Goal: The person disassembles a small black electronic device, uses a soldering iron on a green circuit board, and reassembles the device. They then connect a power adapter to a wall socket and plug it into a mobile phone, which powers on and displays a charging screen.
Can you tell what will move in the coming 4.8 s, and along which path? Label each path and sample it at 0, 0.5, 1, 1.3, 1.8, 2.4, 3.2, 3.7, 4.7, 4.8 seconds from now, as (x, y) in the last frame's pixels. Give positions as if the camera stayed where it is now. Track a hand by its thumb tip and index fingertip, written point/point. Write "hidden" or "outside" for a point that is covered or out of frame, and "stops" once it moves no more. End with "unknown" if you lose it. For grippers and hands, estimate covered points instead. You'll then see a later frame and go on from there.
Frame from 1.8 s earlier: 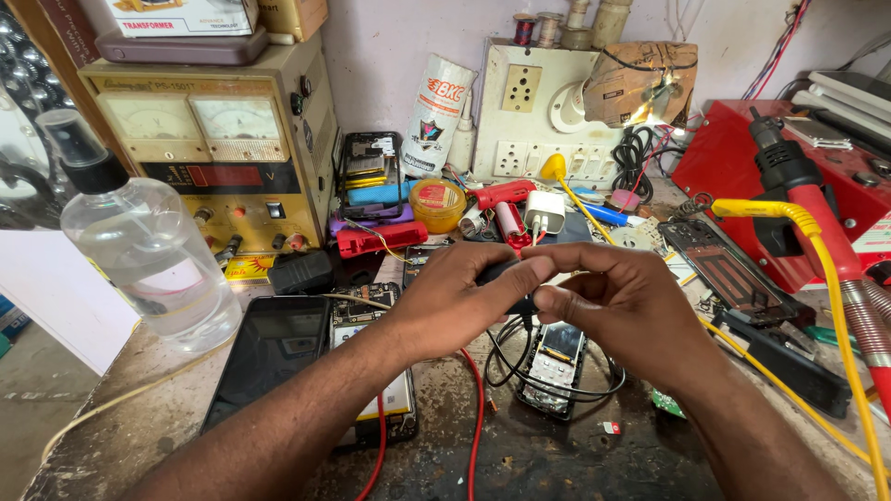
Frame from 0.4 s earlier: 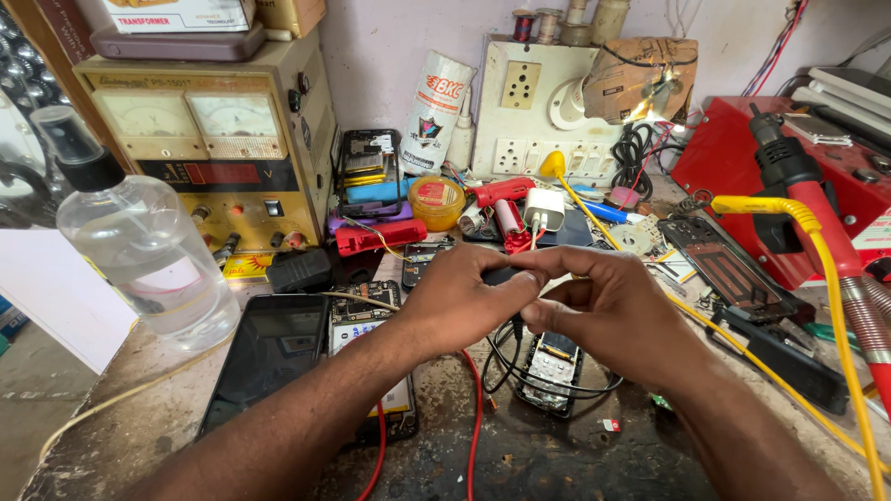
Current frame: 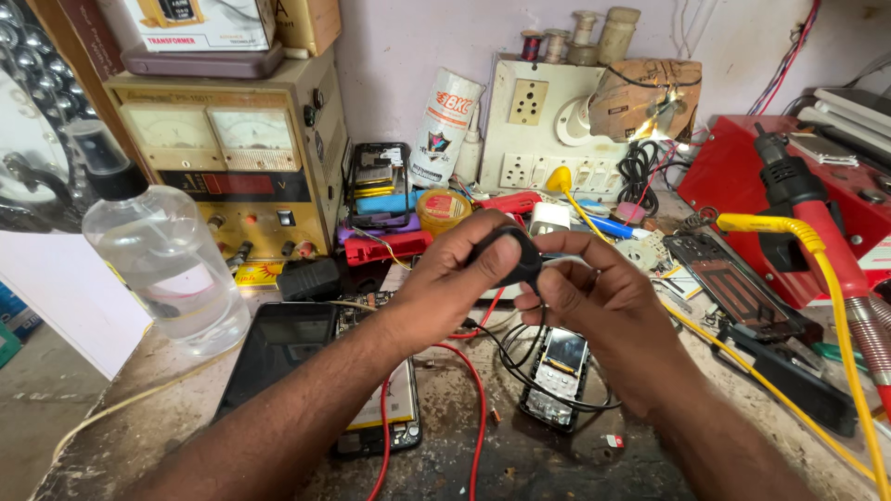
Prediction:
black power adapter with cable: (510, 256) (530, 252) (533, 255) (539, 255) (533, 245) (533, 258) (549, 262) (545, 272) (518, 126) (520, 128)
left hand: (512, 244)/(526, 246) (522, 274)/(544, 224) (523, 280)/(539, 223) (531, 282)/(547, 224) (522, 270)/(541, 215) (542, 324)/(542, 185) (531, 315)/(544, 199) (538, 331)/(559, 224) (491, 255)/(460, 211) (486, 251)/(457, 210)
right hand: (545, 277)/(536, 250) (539, 281)/(544, 229) (557, 270)/(550, 233) (562, 269)/(550, 230) (569, 279)/(570, 243) (551, 311)/(558, 225) (539, 313)/(568, 218) (554, 322)/(575, 228) (532, 133)/(540, 129) (531, 131)/(546, 130)

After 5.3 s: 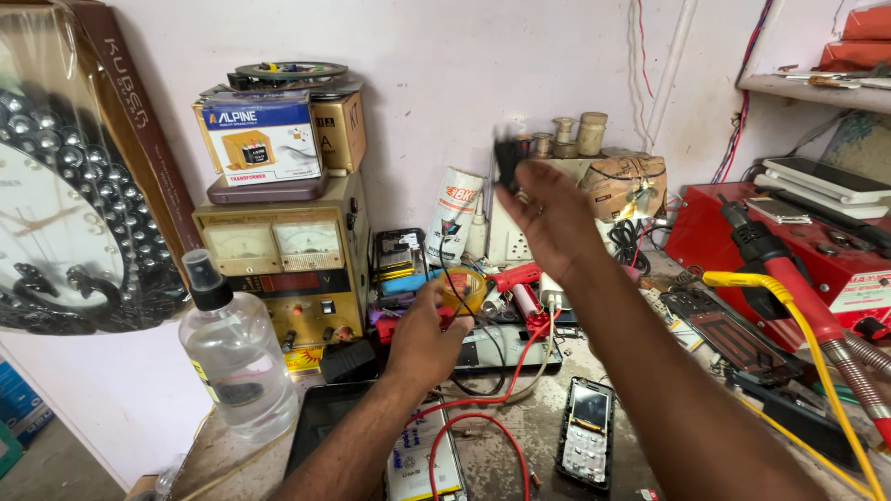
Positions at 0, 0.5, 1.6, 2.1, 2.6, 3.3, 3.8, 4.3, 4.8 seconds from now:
black power adapter with cable: (508, 160) (528, 229) (526, 203) (527, 200) (521, 199) stops
left hand: (465, 320)/(434, 279) (392, 228)/(420, 243) (427, 242)/(457, 257) (469, 261)/(490, 251) (482, 275)/(500, 259) (493, 288)/(510, 269) (492, 293)/(509, 278) (489, 298)/(504, 278) (493, 300)/(505, 281)
right hand: (526, 171)/(529, 162) (529, 231)/(541, 216) (550, 197)/(538, 195) (547, 201)/(539, 190) (545, 212)/(517, 189) (546, 214)/(513, 191) (507, 218)/(509, 188) (512, 221)/(512, 193) (491, 217)/(503, 200)

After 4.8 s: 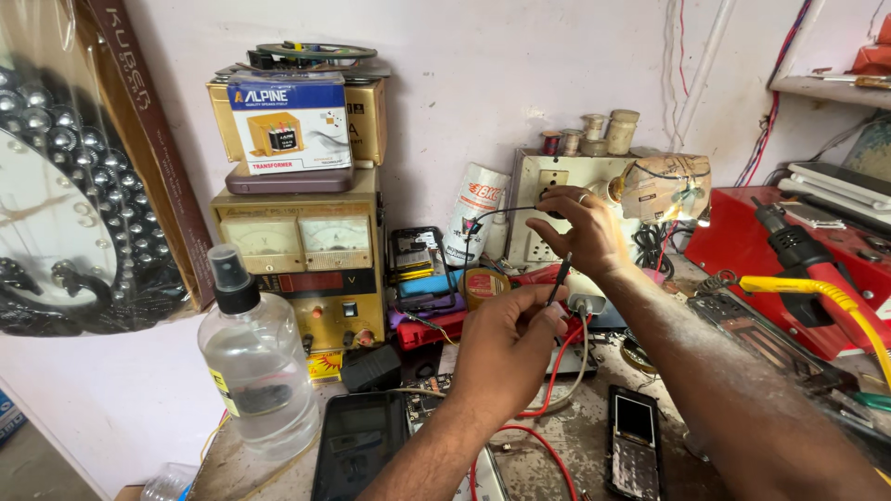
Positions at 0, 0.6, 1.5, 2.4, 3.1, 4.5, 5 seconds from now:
black phone with exposed keypad: (633, 445) (633, 445) (641, 451) (594, 353) (608, 369) (593, 356) (596, 360)
left hand: (551, 315)/(561, 294) (567, 328)/(582, 320) (678, 489)/(616, 422) (627, 370)/(616, 358) (638, 375)/(627, 366) (631, 378)/(625, 373) (634, 392)/(625, 380)
right hand: (530, 224)/(543, 206) (610, 280)/(600, 263) outside (671, 441)/(650, 417) (661, 447)/(647, 429) (658, 441)/(647, 431) (653, 450)/(646, 447)

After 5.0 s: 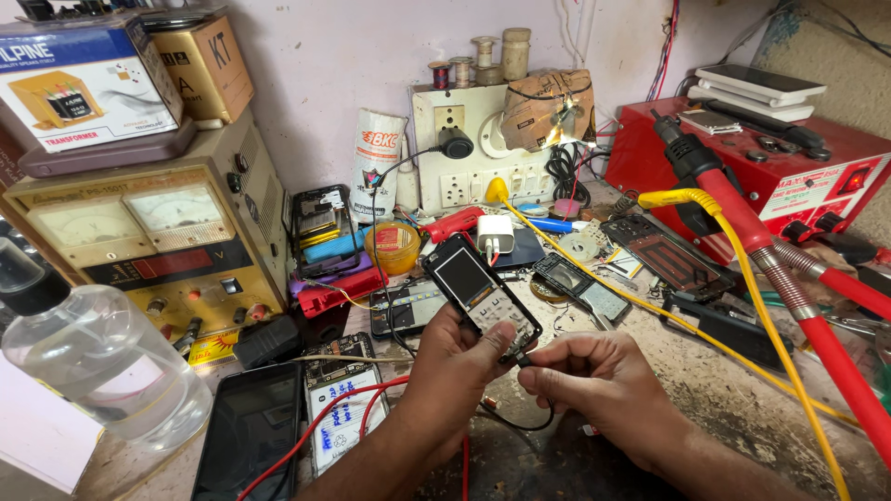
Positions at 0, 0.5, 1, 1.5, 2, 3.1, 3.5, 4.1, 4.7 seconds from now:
left hand: (506, 324)/(503, 312) (512, 331)/(508, 318) (513, 336)/(511, 325) (516, 334)/(514, 317) (515, 335)/(513, 320) (469, 291)/(498, 301) (506, 327)/(503, 308) (513, 327)/(511, 315) (504, 323)/(501, 314)
right hand: (528, 378)/(526, 375) (528, 374)/(525, 374) (524, 380)/(525, 382) (524, 382)/(523, 382) (524, 381)/(523, 380) (520, 387)/(524, 382) (522, 390)/(522, 381) (519, 396)/(531, 397) (519, 398)/(521, 398)

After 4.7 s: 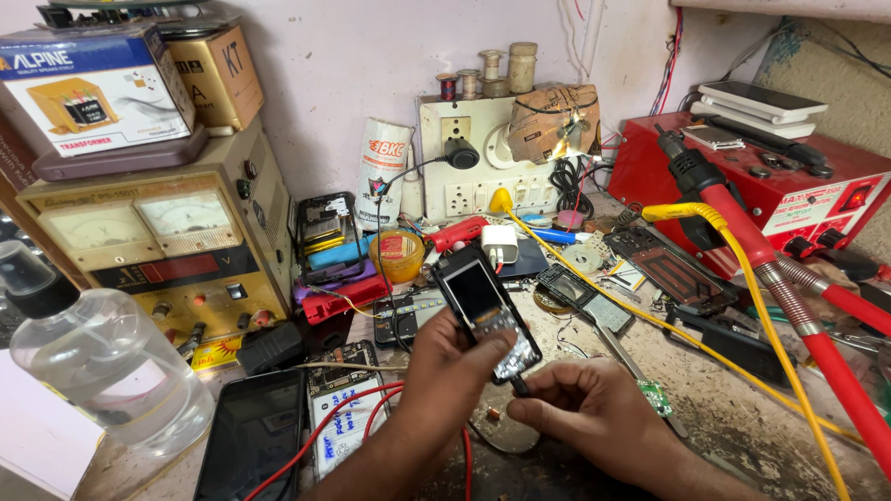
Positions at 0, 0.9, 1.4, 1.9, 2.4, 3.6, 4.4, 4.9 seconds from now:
black power adapter with cable: (459, 154) (459, 154) (459, 154) (459, 154) (459, 154) (500, 283) (510, 349) (507, 343)
black phone with exposed keypad: (486, 313) (494, 319) (502, 361) (503, 358) (518, 383) (511, 389) stops
left hand: (508, 335)/(505, 326) (511, 346)/(511, 322) (517, 377)/(508, 357) (511, 377)/(511, 358) (521, 399)/(488, 367) (505, 321)/(445, 241) (507, 372)/(517, 325) (517, 368)/(512, 318)
right hand: (522, 410)/(524, 410) (579, 376)/(565, 349) (592, 445)/(591, 428) (571, 363)/(568, 347) (519, 254)/(526, 259) (521, 299)/(516, 258) (527, 378)/(523, 336) (533, 373)/(521, 324)

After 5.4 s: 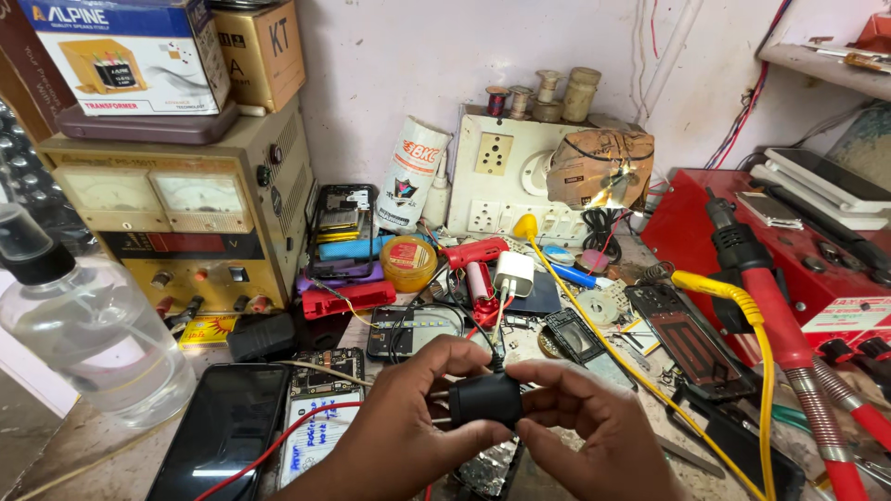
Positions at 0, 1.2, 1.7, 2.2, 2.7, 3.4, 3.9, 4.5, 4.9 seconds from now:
black power adapter with cable: (484, 401) hidden hidden (486, 399) (495, 386) (503, 396) (502, 399) (502, 405) (472, 367)
left hand: (504, 441)/(492, 370) (469, 470)/(487, 427) (473, 469)/(498, 426) (469, 386)/(480, 343) (462, 348)/(479, 307) (471, 400)/(481, 375) (472, 407)/(491, 387) (468, 410)/(490, 391) (486, 378)/(488, 333)
right hand: (523, 432)/(517, 374) (509, 475)/(516, 474) (515, 481)/(525, 475) (479, 460)/(487, 394) (489, 431)/(518, 381) (494, 430)/(514, 371) (494, 438)/(511, 393) (495, 436)/(515, 390) (504, 426)/(527, 389)

